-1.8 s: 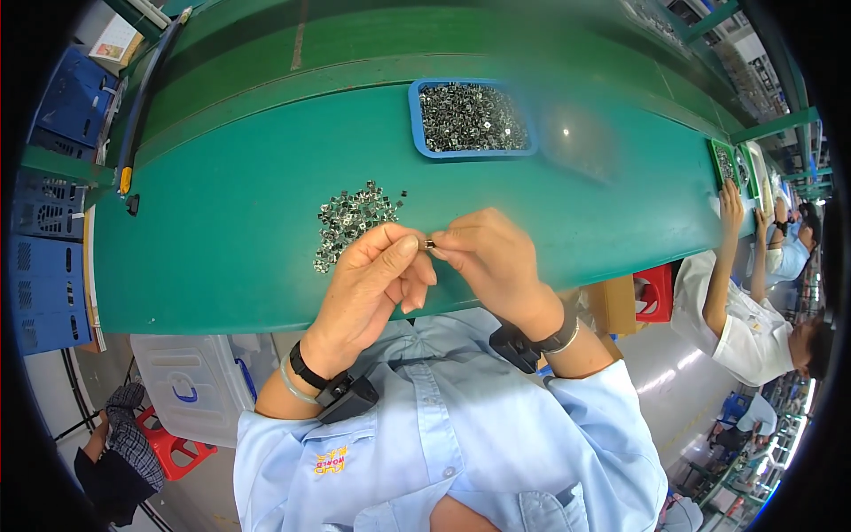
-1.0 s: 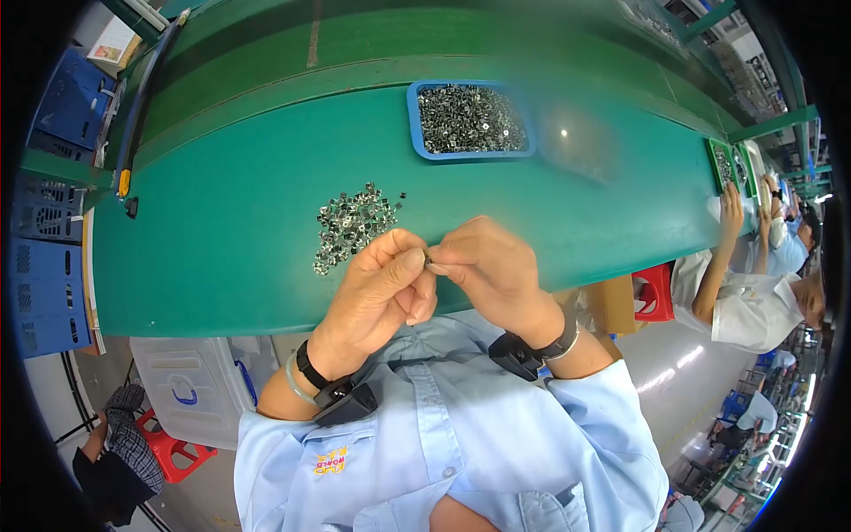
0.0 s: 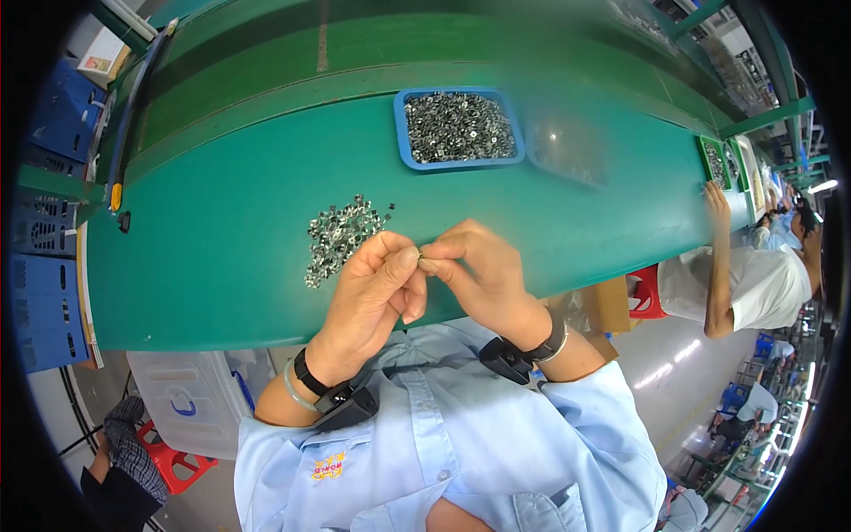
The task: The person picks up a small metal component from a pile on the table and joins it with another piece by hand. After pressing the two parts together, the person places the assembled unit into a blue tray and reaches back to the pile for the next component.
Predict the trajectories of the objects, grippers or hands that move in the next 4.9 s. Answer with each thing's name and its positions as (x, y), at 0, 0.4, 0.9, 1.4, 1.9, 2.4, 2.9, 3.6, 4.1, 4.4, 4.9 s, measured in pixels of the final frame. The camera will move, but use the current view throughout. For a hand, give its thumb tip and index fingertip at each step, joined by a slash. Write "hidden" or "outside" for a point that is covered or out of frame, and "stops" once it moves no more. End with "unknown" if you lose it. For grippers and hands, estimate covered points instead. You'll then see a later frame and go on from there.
small metal component: (420, 255) (466, 136) hidden hidden hidden hidden hidden hidden hidden hidden hidden
small metal component: (392, 206) (392, 206) (392, 212) (407, 233) (425, 259) (422, 272) (426, 258) (424, 269) (436, 249) (438, 252) (438, 260)
left hand: (404, 247)/(417, 259) (385, 257)/(397, 263) (371, 255)/(383, 259) (404, 248)/(416, 254) (409, 252)/(421, 261) (408, 262)/(413, 276) (404, 248)/(415, 262) (407, 256)/(415, 269) (410, 232)/(424, 258) (418, 233)/(430, 259) (426, 245)/(431, 264)
right hand: (425, 263)/(430, 253) (479, 141)/(486, 135) (404, 220)/(403, 203) (431, 268)/(404, 245) (434, 264)/(436, 252) (428, 278)/(432, 269) (433, 266)/(434, 256) (427, 273)/(431, 266) (437, 257)/(439, 250) (440, 258)/(443, 253) (438, 263)/(443, 255)

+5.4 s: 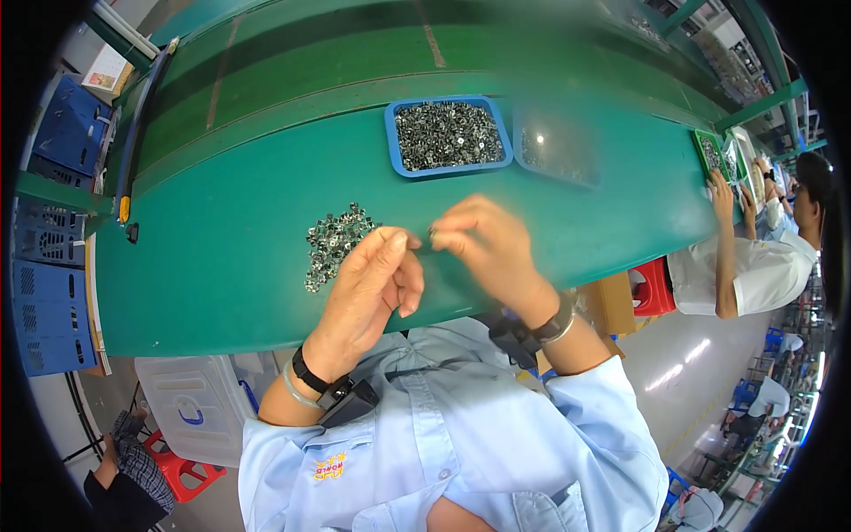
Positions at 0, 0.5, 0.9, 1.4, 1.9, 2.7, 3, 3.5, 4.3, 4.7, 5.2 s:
small metal component: hidden hidden (390, 238) (400, 228) (396, 245) (397, 245) (399, 247) (405, 259) (409, 268) (411, 265) (439, 192)
left hand: (402, 240)/(413, 253) (367, 269)/(380, 264) (370, 253)/(386, 249) (377, 233)/(389, 235) (381, 240)/(394, 240) (382, 242)/(398, 242) (385, 243)/(396, 246) (389, 254)/(396, 260) (390, 257)/(400, 269) (396, 257)/(402, 267) (376, 261)/(394, 271)
right hand: (436, 236)/(443, 231) (403, 209)/(398, 195) (402, 241)/(398, 226) (409, 237)/(410, 224) (401, 256)/(404, 236) (405, 252)/(406, 237) (407, 252)/(406, 236) (413, 268)/(414, 253) (419, 274)/(419, 264) (419, 271)/(419, 260) (442, 197)/(447, 188)

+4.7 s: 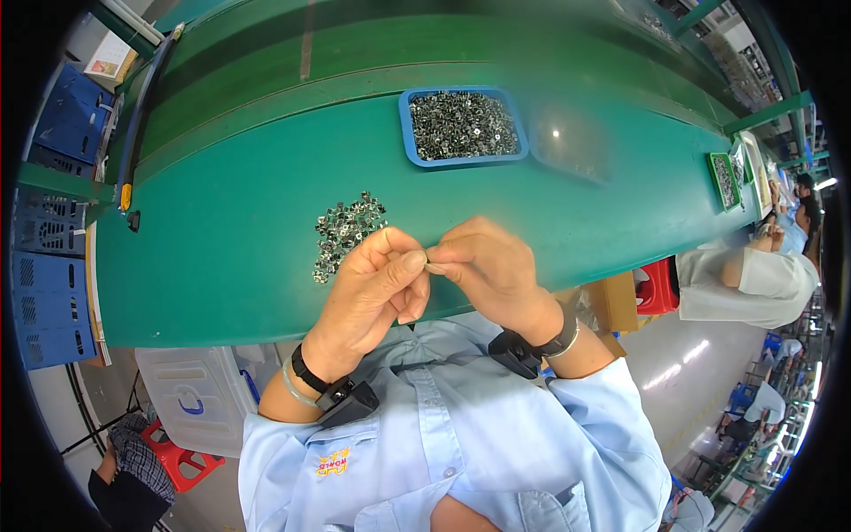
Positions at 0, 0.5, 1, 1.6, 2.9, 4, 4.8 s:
small metal component: (427, 259) (456, 186) hidden hidden hidden hidden hidden
small metal component: hidden hidden hidden (411, 252) (417, 254) (419, 266) (428, 248)
left hand: (412, 251)/(417, 262) (390, 254)/(408, 265) (360, 268)/(376, 274) (395, 249)/(408, 254) (402, 248)/(410, 256) (401, 255)/(410, 268) (408, 240)/(420, 250)
right hand: (434, 265)/(435, 255) (460, 190)/(465, 181) (407, 228)/(411, 214) (420, 260)/(418, 243) (426, 266)/(425, 254) (426, 275)/(429, 263) (430, 257)/(437, 249)

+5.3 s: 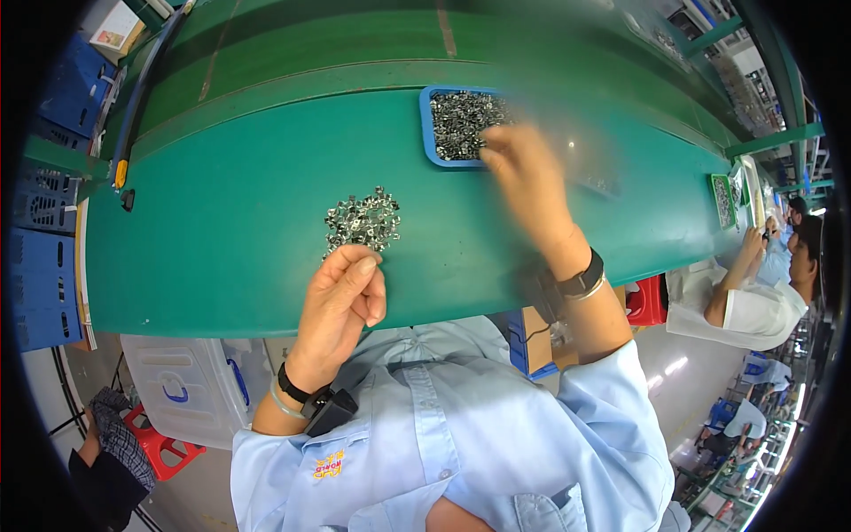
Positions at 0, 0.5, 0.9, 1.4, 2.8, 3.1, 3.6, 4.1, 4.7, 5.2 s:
small metal component: hidden hidden (392, 202) (422, 204) (436, 248) (437, 246) (439, 256) stops
left hand: (365, 258)/(377, 261) (359, 262)/(371, 260) (369, 249)/(381, 232) (366, 243)/(380, 222) (422, 241)/(431, 250) (423, 241)/(429, 251) (421, 245)/(429, 259) (429, 244)/(429, 258) stops
right hand: (486, 156)/(489, 145) (415, 206)/(420, 197) (406, 205)/(403, 191) (431, 210)/(425, 192) (441, 257)/(447, 245) (442, 255)/(446, 243) (444, 264)/(449, 251) stops

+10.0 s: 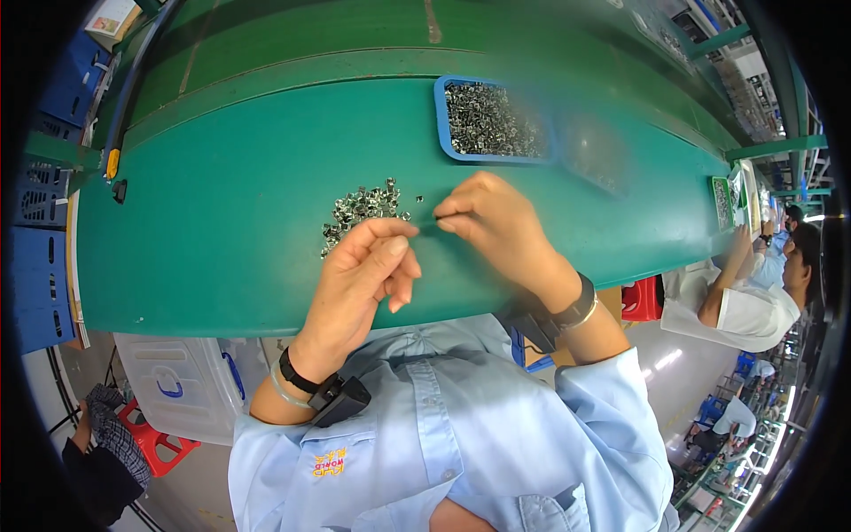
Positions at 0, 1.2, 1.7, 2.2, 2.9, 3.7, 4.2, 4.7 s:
small metal component: (436, 218) (471, 243) (466, 242) (475, 250) (466, 259) stops
left hand: (399, 237)/(415, 234) (463, 242)/(468, 248) (464, 242)/(463, 245) (462, 249)/(465, 254) (458, 258)/(457, 260) (454, 250)/(459, 255) (456, 249)/(458, 262) (454, 253)/(460, 266)
right hand: (446, 228)/(444, 215) (473, 251)/(476, 239) (466, 253)/(468, 239) (474, 258)/(480, 246) (470, 267)/(475, 254) (469, 265)/(475, 255) (464, 265)/(475, 258) (464, 271)/(474, 262)

